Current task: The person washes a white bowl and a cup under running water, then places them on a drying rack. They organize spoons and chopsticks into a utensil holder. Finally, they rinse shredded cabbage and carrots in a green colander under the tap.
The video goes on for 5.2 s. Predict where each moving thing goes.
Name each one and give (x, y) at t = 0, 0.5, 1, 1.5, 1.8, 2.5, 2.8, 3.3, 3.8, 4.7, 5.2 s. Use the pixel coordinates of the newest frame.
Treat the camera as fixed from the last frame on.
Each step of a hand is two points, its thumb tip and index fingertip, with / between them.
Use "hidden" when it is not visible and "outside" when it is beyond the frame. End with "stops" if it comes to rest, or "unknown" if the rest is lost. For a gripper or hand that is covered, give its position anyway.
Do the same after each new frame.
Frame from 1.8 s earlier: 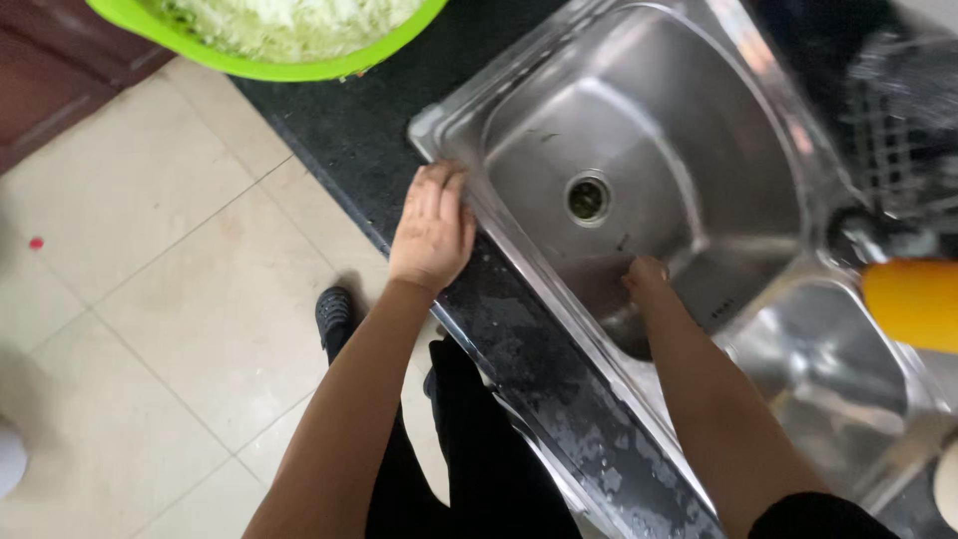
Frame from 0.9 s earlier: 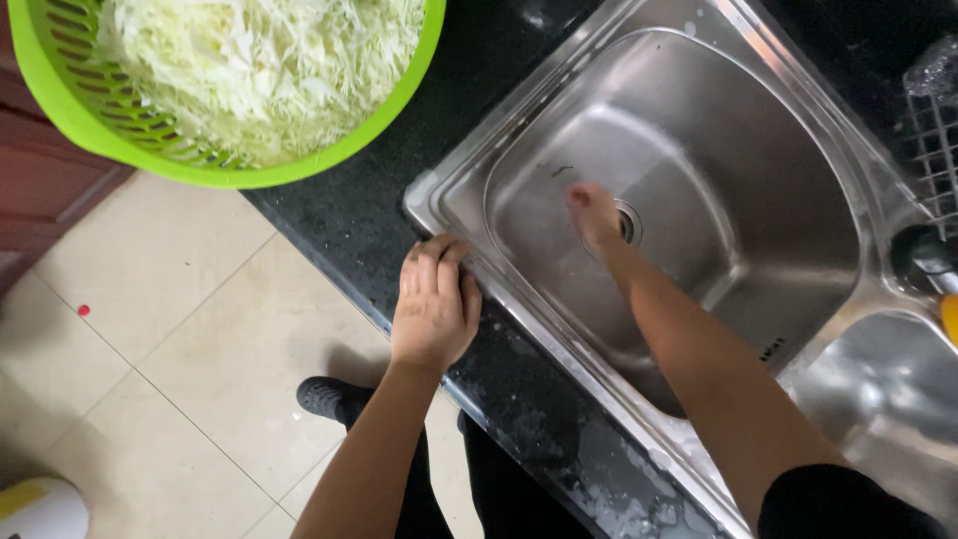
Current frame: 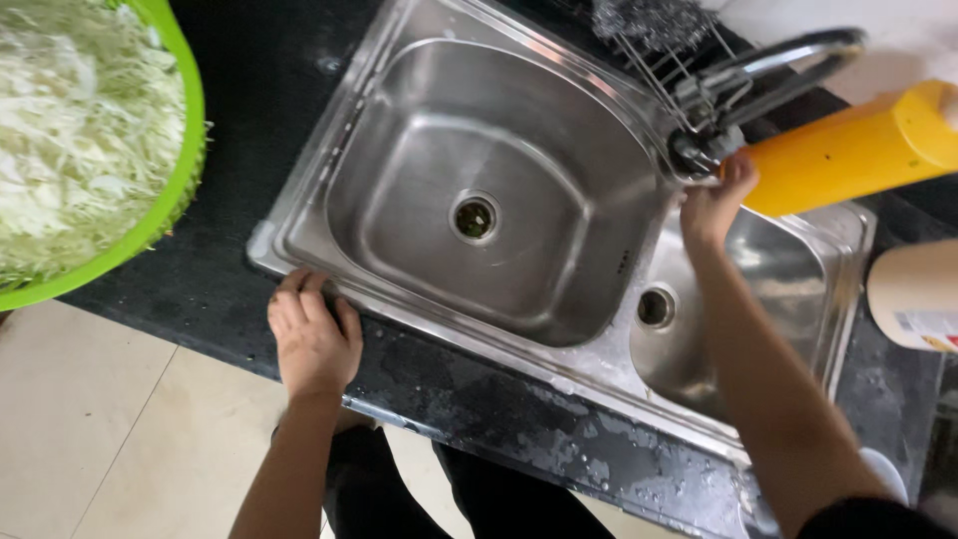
green plastic colander: (67, 142) (67, 142) (67, 142) (67, 142) (67, 142) (67, 142) (67, 142) (67, 142) (67, 142) (94, 212) (362, 251)
round sink stopper: (690, 153) (575, 175) (394, 219) (409, 212) (476, 212) (478, 210) (473, 215) (460, 230) (460, 230) (460, 230) hidden
shredded cabbage and carrots: (78, 142) (78, 142) (78, 142) (78, 142) (78, 142) (78, 142) (78, 142) (78, 142) (78, 142) (117, 221) (406, 223)
curved chrome faucet: (786, 63) (786, 63) (786, 63) (786, 63) (786, 63) (786, 63) (786, 63) (802, 83) (761, 115) stops
left hand: (342, 300)/(320, 272) (341, 296)/(320, 267) (334, 298)/(314, 273) (335, 296)/(315, 269) (333, 295)/(313, 269) (335, 296)/(311, 271) (337, 305)/(318, 279) (339, 310)/(324, 283) (228, 267)/(234, 248) outside/(10, 275) (323, 124)/(316, 127)
right hand: (698, 188)/(731, 152) (695, 201)/(724, 169) (437, 244)/(427, 202) (409, 242)/(405, 195) (467, 247)/(474, 211) (445, 246)/(472, 202) (458, 215)/(472, 207) (743, 178)/(715, 189) (584, 221)/(584, 220) (225, 395)/(321, 291) (454, 336)/(489, 315)

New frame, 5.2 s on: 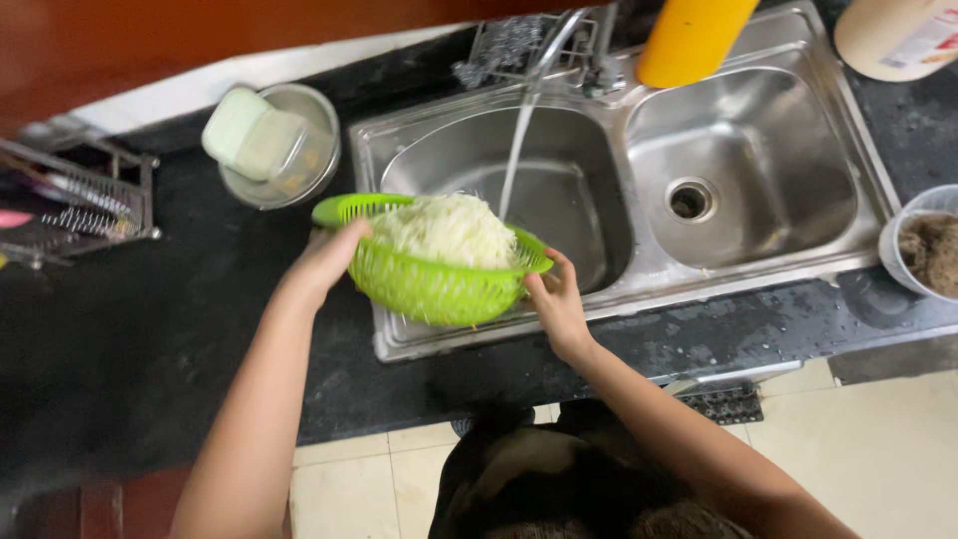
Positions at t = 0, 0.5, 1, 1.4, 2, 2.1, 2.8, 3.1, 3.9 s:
green plastic colander: (434, 269) (461, 205) (451, 199) (436, 202) (419, 231) (419, 239) (481, 266) (647, 231) (646, 228)
shredded cabbage and carrots: (442, 234) (510, 195) (485, 224) stops
curved chrome faucet: (566, 30) (566, 30) (566, 30) (566, 30) (566, 30) (566, 30) (566, 30) (566, 30) outside
left hand: (364, 221)/(362, 229) (435, 114)/(399, 131) (414, 110)/(381, 116) (377, 137)/(360, 135) (402, 288)/(368, 276) (393, 309)/(355, 293) (440, 347)/(418, 321) (544, 254)/(562, 225) (539, 34)/(577, 1)
right hand: (525, 277)/(541, 252) (545, 245)/(536, 260) (525, 238)/(518, 258) (507, 248)/(508, 271) (461, 326)/(453, 319) (465, 322)/(455, 316) (578, 201)/(540, 210) (755, 234)/(718, 227) (743, 207)/(709, 207)

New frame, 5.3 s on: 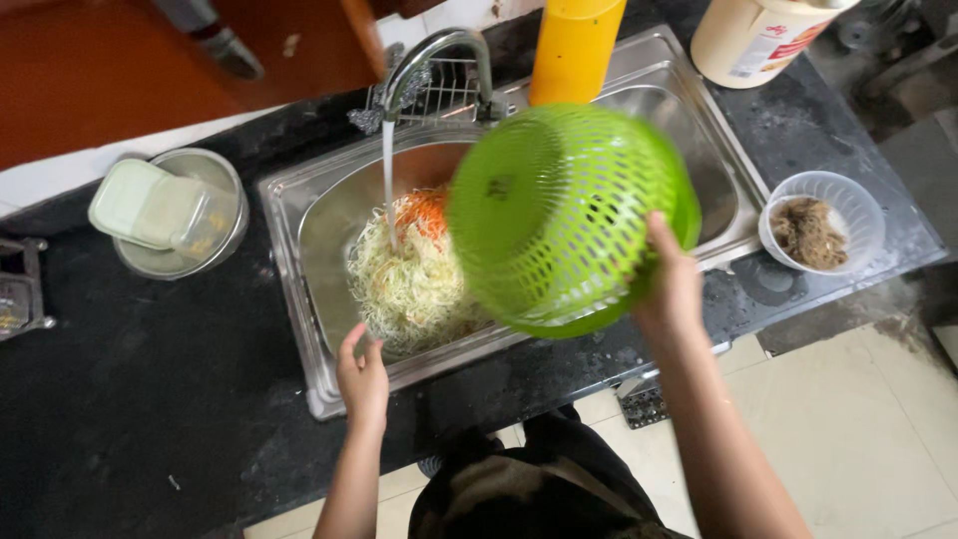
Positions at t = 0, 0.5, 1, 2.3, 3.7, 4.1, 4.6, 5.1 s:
green plastic colander: (572, 219) (642, 190) (652, 192) (657, 195) (657, 195) (657, 195) hidden hidden
left hand: (377, 345)/(365, 328) (441, 347)/(432, 328) (471, 363)/(459, 345) (553, 420)/(536, 399) outside outside outside outside
right hand: (658, 222)/(644, 218) (652, 284)/(636, 260) (649, 287)/(646, 252) (695, 259)/(696, 261) outside outside outside outside

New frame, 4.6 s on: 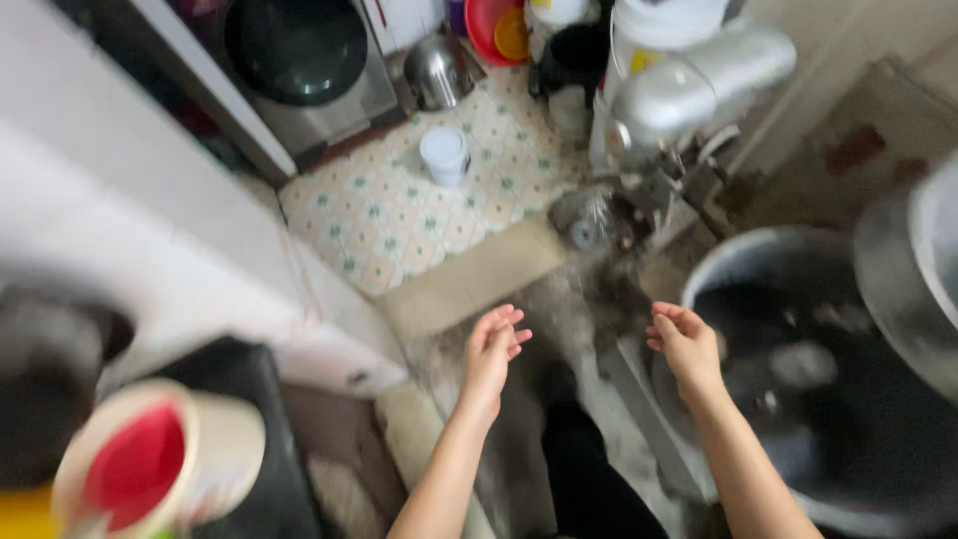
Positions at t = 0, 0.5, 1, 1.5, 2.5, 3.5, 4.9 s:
large steel bowl: hidden outside outside outside (398, 124) (277, 276) outside
left hand: (502, 324)/(507, 307) (453, 172)/(457, 165) (441, 49)/(444, 53) (399, 96)/(403, 96) (329, 254)/(325, 269) (319, 299)/(300, 312) outside
right hand: (656, 311)/(651, 304) (575, 122)/(570, 122) (544, 34)/(542, 37) (488, 104)/(492, 106) (408, 122)/(403, 125) (250, 171)/(247, 183) outside

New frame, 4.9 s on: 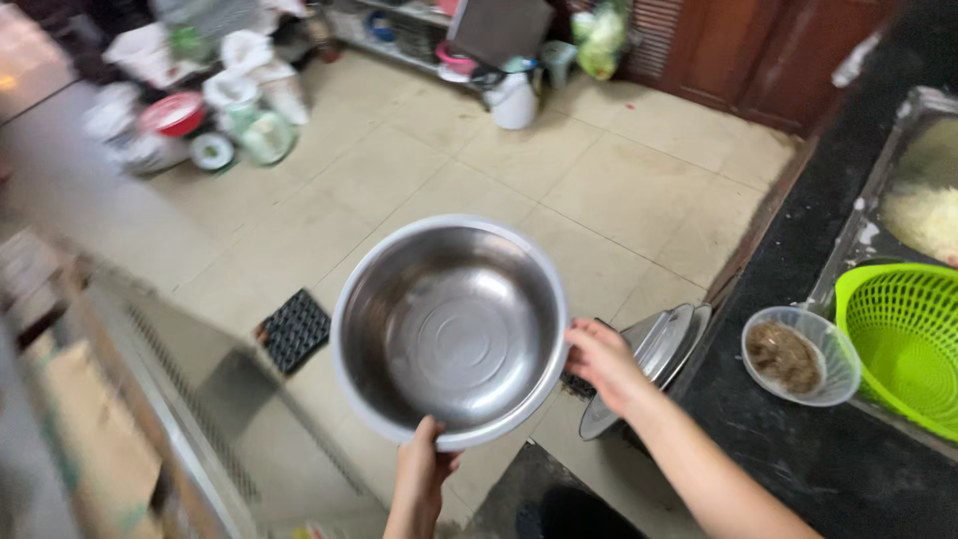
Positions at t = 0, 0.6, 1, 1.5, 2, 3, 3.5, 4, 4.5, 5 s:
green plastic colander: (906, 347) (906, 347) (906, 347) (906, 347) outside outside outside outside outside outside
large steel bowl: (451, 331) (586, 54) outside outside outside outside outside outside outside outside
left hand: (439, 423)/(450, 433) (541, 141)/(545, 152) (595, 20)/(595, 33) outside/(730, 2) outside outside outside outside outside outside
right hand: (570, 330)/(562, 327) (665, 119)/(660, 119) (718, 34)/(718, 40) (813, 110)/(814, 115) outside outside outside outside outside outside

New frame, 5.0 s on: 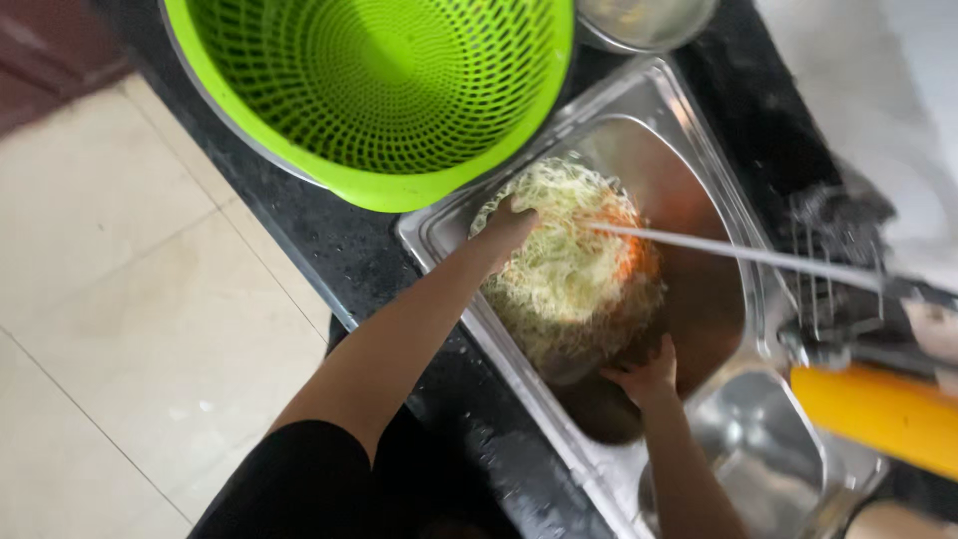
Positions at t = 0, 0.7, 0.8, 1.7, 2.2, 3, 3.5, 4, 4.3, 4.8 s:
shredded cabbage and carrots: (569, 266) (546, 249) (552, 252) (586, 272) (578, 273) (593, 265) (575, 260) (587, 244) (584, 248) (575, 253)
left hand: (534, 219)/(508, 197) (554, 218)/(514, 196) (552, 226)/(515, 203) (526, 276)/(531, 244) (539, 284)/(539, 255) (643, 306)/(624, 285) (623, 230)/(586, 209) (583, 254)/(553, 240) (628, 274)/(588, 261) (626, 262)/(611, 238)
right hand: (671, 335)/(648, 340) (570, 232)/(566, 224) (572, 228)/(572, 215) (684, 223)/(679, 252) (607, 287)/(590, 282) (667, 255)/(671, 206) (674, 257)/(672, 253) (591, 269)/(579, 265) (645, 247)/(653, 245) (686, 220)/(689, 195)

